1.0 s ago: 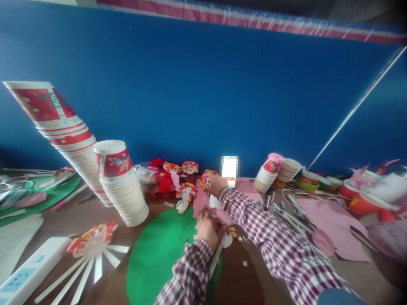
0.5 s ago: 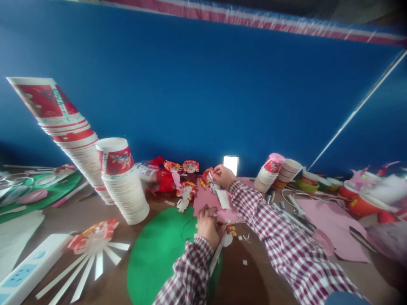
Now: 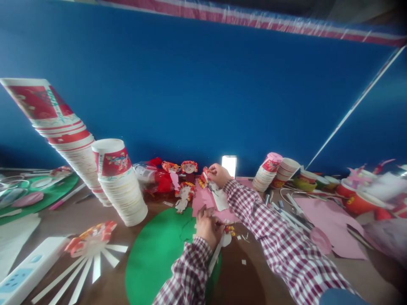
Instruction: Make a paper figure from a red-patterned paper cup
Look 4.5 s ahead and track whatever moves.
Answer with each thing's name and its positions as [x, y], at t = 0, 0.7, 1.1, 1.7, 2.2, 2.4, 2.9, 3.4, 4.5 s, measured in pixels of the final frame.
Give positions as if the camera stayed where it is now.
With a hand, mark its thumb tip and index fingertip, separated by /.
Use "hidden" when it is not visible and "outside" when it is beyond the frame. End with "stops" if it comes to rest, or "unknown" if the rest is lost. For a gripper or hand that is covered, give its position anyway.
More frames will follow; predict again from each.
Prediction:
paper figure with red headdress and green body: [204, 180] [194, 181] [199, 184] stops
paper figure with red headdress and pale body: hidden [210, 173] [209, 177] [211, 177] [209, 175] [208, 175] [208, 175] [207, 168] [205, 165]
right hand: [208, 173]/[209, 171] [192, 181]/[193, 177] [213, 173]/[211, 173] [213, 185]/[210, 186] [210, 173]/[207, 170] [209, 172]/[208, 171] [207, 175]/[208, 171] [210, 162]/[210, 159] [208, 155]/[210, 154]

